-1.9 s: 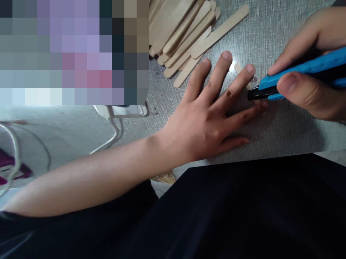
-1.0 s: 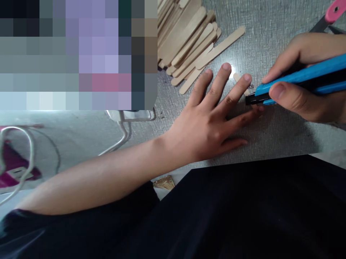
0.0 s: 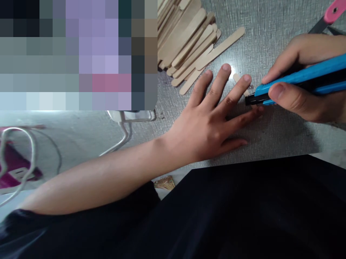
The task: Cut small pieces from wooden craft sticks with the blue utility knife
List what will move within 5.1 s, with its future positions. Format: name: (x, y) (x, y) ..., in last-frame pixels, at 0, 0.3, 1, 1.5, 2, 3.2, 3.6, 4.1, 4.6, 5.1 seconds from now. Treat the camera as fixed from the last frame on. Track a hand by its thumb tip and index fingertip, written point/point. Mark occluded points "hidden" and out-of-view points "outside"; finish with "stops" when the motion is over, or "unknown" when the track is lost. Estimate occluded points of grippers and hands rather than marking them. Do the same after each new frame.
blue utility knife: (304, 81) (302, 82) (296, 83) (295, 83) (293, 83) (292, 84) (304, 82) (313, 80) (324, 78) (323, 84)
right hand: (257, 93)/(262, 87) (258, 95)/(266, 99) (252, 84)/(274, 106) (253, 75)/(273, 106) (264, 76)/(282, 112) (259, 79)/(282, 111) (263, 107)/(261, 91) (262, 96)/(265, 93) (269, 89)/(271, 92) (274, 89)/(273, 88)

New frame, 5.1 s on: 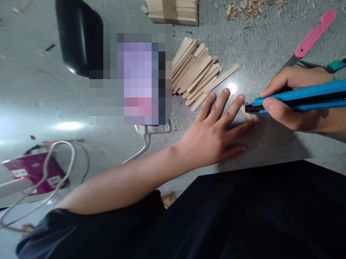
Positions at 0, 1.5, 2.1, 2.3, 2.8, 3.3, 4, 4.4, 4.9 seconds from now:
right hand: (261, 104)/(262, 104) (263, 109)/(269, 106) (261, 108)/(266, 105) (260, 109)/(264, 105) (258, 111)/(262, 106) stops

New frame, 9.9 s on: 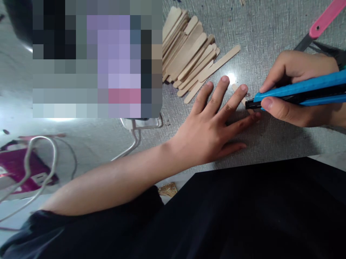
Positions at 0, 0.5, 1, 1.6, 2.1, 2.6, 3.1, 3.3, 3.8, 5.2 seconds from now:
right hand: (260, 103)/(264, 96) (261, 102)/(263, 96) (258, 105)/(263, 98) (257, 104)/(258, 97) (258, 112)/(258, 98) (260, 103)/(263, 96) (258, 105)/(265, 97) (257, 104)/(265, 96) (258, 104)/(263, 96) (260, 105)/(267, 99)

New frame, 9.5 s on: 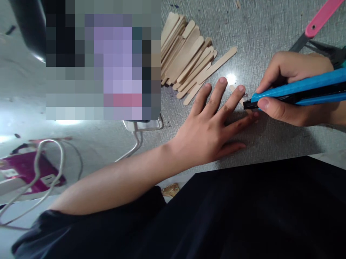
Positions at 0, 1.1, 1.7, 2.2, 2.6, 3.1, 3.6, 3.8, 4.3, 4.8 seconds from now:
blue utility knife: (297, 91) (284, 92) (285, 93) (284, 93) (282, 94) (275, 95) (280, 94) (283, 93) (288, 92) (289, 93)
right hand: (256, 106)/(263, 98) (256, 104)/(261, 105) (256, 105)/(261, 102) (254, 101)/(262, 106) (255, 98)/(260, 105) (286, 31)/(254, 90) (254, 101)/(257, 97) (251, 104)/(262, 110) (257, 106)/(253, 94) (251, 104)/(254, 94)

